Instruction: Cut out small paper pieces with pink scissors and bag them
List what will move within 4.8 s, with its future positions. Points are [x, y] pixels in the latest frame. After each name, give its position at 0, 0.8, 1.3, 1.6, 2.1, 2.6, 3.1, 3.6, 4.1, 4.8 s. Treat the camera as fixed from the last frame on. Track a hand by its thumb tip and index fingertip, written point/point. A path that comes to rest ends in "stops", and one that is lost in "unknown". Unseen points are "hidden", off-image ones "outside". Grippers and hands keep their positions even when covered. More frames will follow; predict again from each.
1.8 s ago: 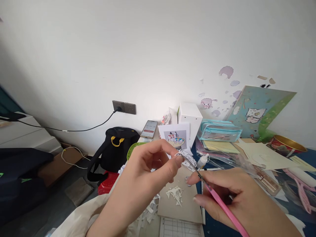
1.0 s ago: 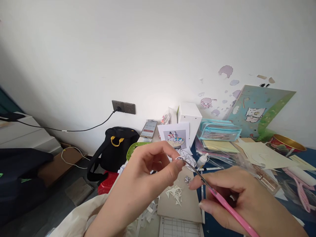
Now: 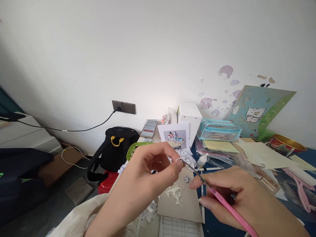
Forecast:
pink-handled scissors: [213, 191] [223, 172] [217, 168] [220, 168] [219, 172] [264, 210] [228, 200] [228, 198] [218, 201] [207, 193]
tiny black-outlined paper cutout: [180, 160] [188, 164] [194, 169] [195, 169] [196, 173] [231, 201] [163, 217] [156, 205] [160, 207] [191, 209]
left hand: [186, 162]/[180, 173] [194, 167]/[186, 177] [199, 174]/[193, 184] [198, 168]/[193, 178] [200, 173]/[193, 186] [251, 218]/[233, 231] [169, 215]/[165, 213] [159, 207]/[155, 202] [163, 211]/[159, 205] [192, 212]/[190, 219]
right hand: [185, 196]/[192, 191] [199, 173]/[197, 163] [194, 166]/[198, 168] [198, 167]/[200, 169] [197, 169]/[199, 170] [237, 209]/[228, 201] [219, 190]/[214, 187] [222, 193]/[215, 186] [214, 198]/[210, 194] [203, 194]/[197, 194]

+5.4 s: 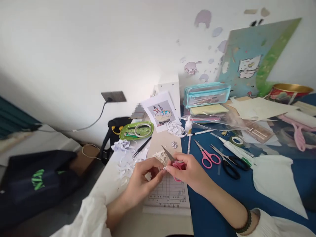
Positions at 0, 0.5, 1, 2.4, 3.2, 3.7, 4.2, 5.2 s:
pink-handled scissors: [175, 163] [179, 160] [178, 164] [185, 184] [190, 189] stops
tiny black-outlined paper cutout: [165, 168] [171, 164] [169, 168] [161, 163] [161, 169] [161, 170] [161, 171] [162, 168]
left hand: [165, 170]/[165, 173] [166, 168]/[173, 169] [167, 168]/[169, 179] [163, 163]/[160, 170] [163, 169]/[158, 176] stops
right hand: [165, 168]/[168, 170] [171, 160]/[172, 166] [169, 165]/[174, 172] [180, 202]/[183, 200] [185, 201]/[184, 209] [185, 201]/[184, 210] [184, 201]/[183, 207] [184, 201]/[182, 206]

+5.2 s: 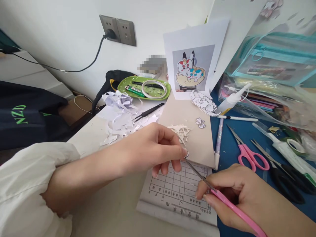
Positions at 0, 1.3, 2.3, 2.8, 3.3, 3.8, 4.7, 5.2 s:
pink-handled scissors: [214, 191] [218, 191] [219, 192] [216, 190] [219, 183] [226, 161] [241, 150] [239, 150]
tiny black-outlined paper cutout: [186, 153] [191, 150] [191, 150] [190, 150] [190, 145] [204, 156] [219, 147] [219, 147]
left hand: [187, 155]/[180, 165] [193, 153]/[187, 166] [192, 152]/[188, 164] [190, 150]/[187, 163] [193, 146]/[189, 159] [207, 157]/[202, 173] [191, 145]/[192, 151] [185, 136]/[193, 133]
right hand: [203, 206]/[196, 210] [207, 205]/[200, 212] [204, 208]/[197, 213] [202, 197]/[197, 207] [204, 193]/[202, 197] [199, 160]/[209, 168] [219, 146]/[223, 159] [221, 147]/[224, 158]

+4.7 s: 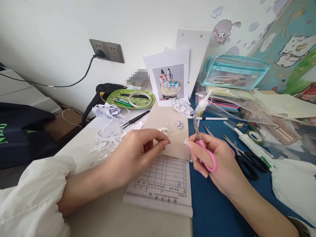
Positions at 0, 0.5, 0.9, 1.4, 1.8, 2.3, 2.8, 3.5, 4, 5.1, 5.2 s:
pink-handled scissors: [200, 142] [200, 142] [191, 154] [192, 154] [195, 151] [192, 153] [194, 152] [211, 186] [212, 192] [211, 195] [211, 196]
tiny black-outlined paper cutout: [186, 142] [187, 142] [177, 153] [176, 153] [175, 154] [176, 158] [177, 153] [169, 159] [169, 165] [168, 170] [168, 170]
left hand: [167, 143]/[169, 148] [162, 137]/[169, 134] [175, 153]/[178, 156] [177, 151]/[175, 152] [179, 155]/[178, 153] [180, 156]/[174, 153] [179, 154]/[179, 163] [172, 159]/[166, 167] [172, 171]/[165, 176] [170, 174]/[164, 181] [170, 175]/[164, 182]
right hand: [186, 141]/[190, 151] [188, 141]/[192, 150] [173, 160]/[181, 163] [176, 154]/[182, 163] [179, 149]/[182, 162] [176, 156]/[183, 166] [177, 153]/[185, 166] [203, 208]/[194, 210] [211, 214]/[195, 220] [201, 211]/[193, 213] [203, 213]/[193, 213]

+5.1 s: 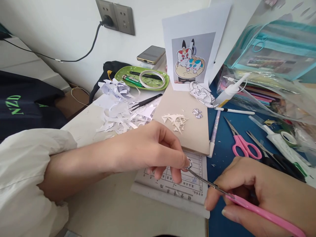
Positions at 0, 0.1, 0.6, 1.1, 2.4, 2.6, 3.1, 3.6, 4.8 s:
pink-handled scissors: [232, 197] [231, 197] [231, 197] hidden [221, 150] [226, 146] [241, 140] [233, 146] [233, 133]
tiny black-outlined paper cutout: [189, 164] [188, 164] [189, 165] [189, 164] [195, 148] [194, 147] [214, 139] [209, 148] [193, 135]
left hand: [191, 169]/[184, 177] [190, 170]/[183, 178] [191, 171]/[183, 178] [191, 170]/[183, 177] [201, 160]/[192, 162] [193, 153]/[189, 157] [187, 140]/[188, 144] [202, 143]/[200, 141] [201, 140]/[191, 135]

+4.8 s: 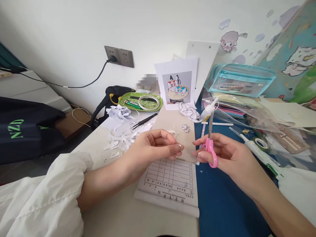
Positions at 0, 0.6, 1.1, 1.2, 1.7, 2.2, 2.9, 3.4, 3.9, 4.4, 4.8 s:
pink-handled scissors: [209, 142] [223, 143] [213, 150] [204, 156] [207, 156] [207, 148] [197, 177] [198, 179] [197, 178] [195, 176] [199, 174]
tiny black-outlined paper cutout: [179, 146] [179, 145] [183, 149] [184, 152] [186, 153] [181, 147] [177, 142] stops
left hand: [185, 149]/[177, 146] [182, 147]/[184, 145] [186, 153]/[184, 142] [187, 155]/[184, 143] [191, 160]/[193, 156] [186, 150]/[181, 155] [182, 145]/[176, 153] stops
right hand: [198, 152]/[198, 140] [212, 143]/[206, 144] [198, 150]/[194, 151] [189, 155]/[188, 156] [189, 155]/[189, 161] [208, 156]/[193, 139] [186, 188]/[185, 186] [187, 185]/[180, 186] [187, 182]/[178, 182] [187, 179]/[178, 180] [184, 179]/[183, 178]

